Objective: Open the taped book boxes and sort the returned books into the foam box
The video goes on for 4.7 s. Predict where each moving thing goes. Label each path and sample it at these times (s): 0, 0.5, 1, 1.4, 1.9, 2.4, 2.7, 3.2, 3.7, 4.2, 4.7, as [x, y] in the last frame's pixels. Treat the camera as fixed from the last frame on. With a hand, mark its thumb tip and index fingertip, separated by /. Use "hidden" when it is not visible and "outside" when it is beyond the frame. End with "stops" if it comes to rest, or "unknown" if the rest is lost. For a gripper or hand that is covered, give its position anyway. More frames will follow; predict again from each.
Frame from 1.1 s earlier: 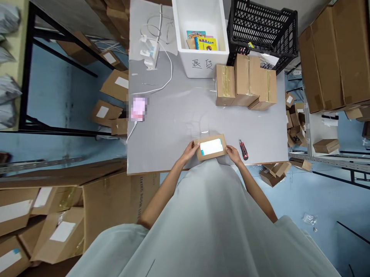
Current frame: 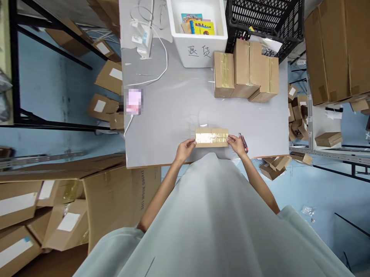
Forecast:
small taped cardboard box: [212, 138] [212, 138] [212, 132] [213, 140] [213, 138] [221, 133] [211, 137] [213, 136] [213, 133] [212, 138] [210, 134]
left hand: [197, 142]/[196, 141] [201, 150]/[198, 140] [202, 143]/[198, 131] [199, 137]/[196, 134] [196, 137]/[200, 139] [206, 134]/[207, 136] [202, 136]/[200, 135] [205, 141]/[203, 135] [206, 146]/[203, 141] [202, 129]/[201, 127] [200, 140]/[199, 135]
right hand: [226, 139]/[226, 137] [223, 147]/[225, 138] [223, 134]/[224, 130] [223, 137]/[225, 130] [226, 138]/[227, 135] [236, 136]/[236, 132] [224, 141]/[222, 136] [225, 135]/[222, 135] [221, 145]/[223, 143] [218, 130]/[219, 130] [221, 141]/[222, 137]

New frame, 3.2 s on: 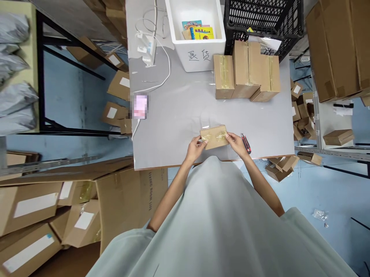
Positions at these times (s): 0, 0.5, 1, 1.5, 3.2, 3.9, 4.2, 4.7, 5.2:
red and black utility knife: [246, 144] [246, 144] [246, 144] [246, 144] hidden [242, 135] [227, 135] [212, 139] [209, 139]
left hand: [207, 142]/[204, 136] [208, 147]/[205, 142] [204, 130]/[203, 129] [201, 141]/[200, 136] [206, 142]/[204, 140] [204, 143]/[201, 137] [207, 143]/[206, 132] stops
right hand: [226, 135]/[224, 135] [223, 146]/[225, 143] [219, 130]/[220, 131] [222, 141]/[223, 137] [236, 138]/[234, 132] [240, 139]/[242, 136] [229, 139]/[228, 133] [216, 141]/[214, 138] [216, 142]/[212, 140]

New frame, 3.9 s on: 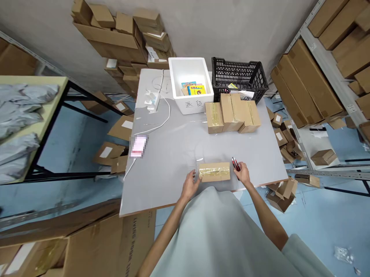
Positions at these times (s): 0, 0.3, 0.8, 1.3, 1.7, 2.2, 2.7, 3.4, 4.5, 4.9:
red and black utility knife: [236, 165] [221, 166] [206, 172] [204, 173] [221, 172] [239, 173] [237, 172] [233, 170] [205, 173] [204, 174]
left hand: [200, 177]/[197, 171] [203, 176]/[202, 165] [205, 177]/[204, 165] [205, 177]/[203, 164] [204, 177]/[202, 165] [203, 178]/[201, 166] [202, 161]/[201, 165] unknown
right hand: [235, 169]/[237, 165] [224, 170]/[223, 164] [212, 174]/[210, 170] [211, 174]/[208, 172] [227, 173]/[223, 173] [243, 176]/[240, 172] [233, 168]/[234, 169] [229, 165]/[232, 167] [212, 173]/[207, 171] [210, 175]/[205, 172]

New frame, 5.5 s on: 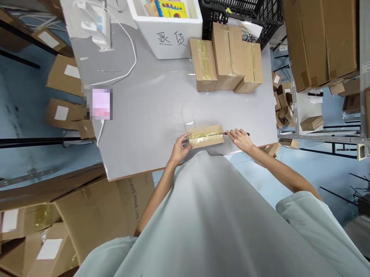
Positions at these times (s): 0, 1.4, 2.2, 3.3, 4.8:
small taped cardboard box: [206, 137] [197, 136] stops
red and black utility knife: [232, 134] [219, 136] stops
left hand: [193, 144]/[190, 134] [208, 135]/[206, 127] [209, 135]/[207, 128] [207, 135]/[209, 133] [211, 145]/[210, 135]
right hand: [232, 137]/[225, 133] [219, 140]/[219, 136] [221, 139]/[218, 134] [217, 140]/[219, 139] [220, 140]/[218, 136]

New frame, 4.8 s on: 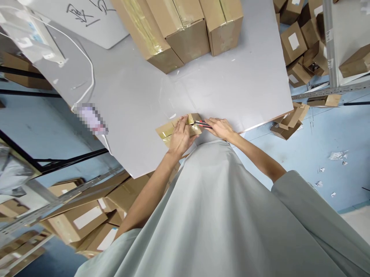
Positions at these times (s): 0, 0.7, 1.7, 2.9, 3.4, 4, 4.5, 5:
small taped cardboard box: [179, 130] [180, 132] [167, 139] [168, 138] [170, 138] stops
red and black utility knife: [204, 125] [216, 131] [191, 116] [191, 129] [197, 136] [198, 137] [201, 144] [204, 129]
left hand: [197, 135]/[193, 124] [199, 137]/[194, 124] [174, 141]/[173, 130] [180, 135]/[177, 124] [180, 136]/[178, 125] [186, 146]/[184, 138] [188, 145]/[183, 144] [142, 131]/[151, 137]
right hand: [206, 128]/[204, 122] [212, 133]/[214, 132] [183, 119]/[186, 117] [192, 132]/[192, 124] [198, 140]/[197, 132] [199, 139]/[198, 131] [203, 146]/[201, 140] [192, 123]/[196, 129]

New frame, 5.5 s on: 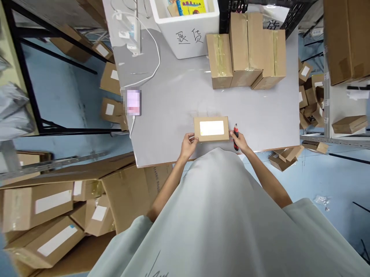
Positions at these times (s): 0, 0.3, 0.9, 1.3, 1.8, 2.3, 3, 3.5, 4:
small taped cardboard box: [212, 129] [213, 134] [209, 135] [209, 138] [209, 137] [214, 137] stops
red and black utility knife: [236, 136] [236, 130] [235, 137] [233, 134] [229, 132] [209, 140] [205, 143] [239, 141] [240, 139]
left hand: [197, 137]/[194, 135] [196, 127]/[196, 126] [194, 141]/[191, 136] [195, 144]/[192, 139] [197, 142]/[194, 140] [199, 143]/[198, 141] [198, 143]/[199, 140] [196, 144]/[197, 141] [217, 142]/[220, 131]
right hand: [230, 131]/[228, 132] [230, 123]/[229, 127] [229, 134]/[227, 134] [227, 137]/[227, 135] [225, 134]/[227, 134] [212, 143]/[209, 138] [208, 146]/[203, 143] [238, 143]/[234, 141] [238, 141]/[237, 134]

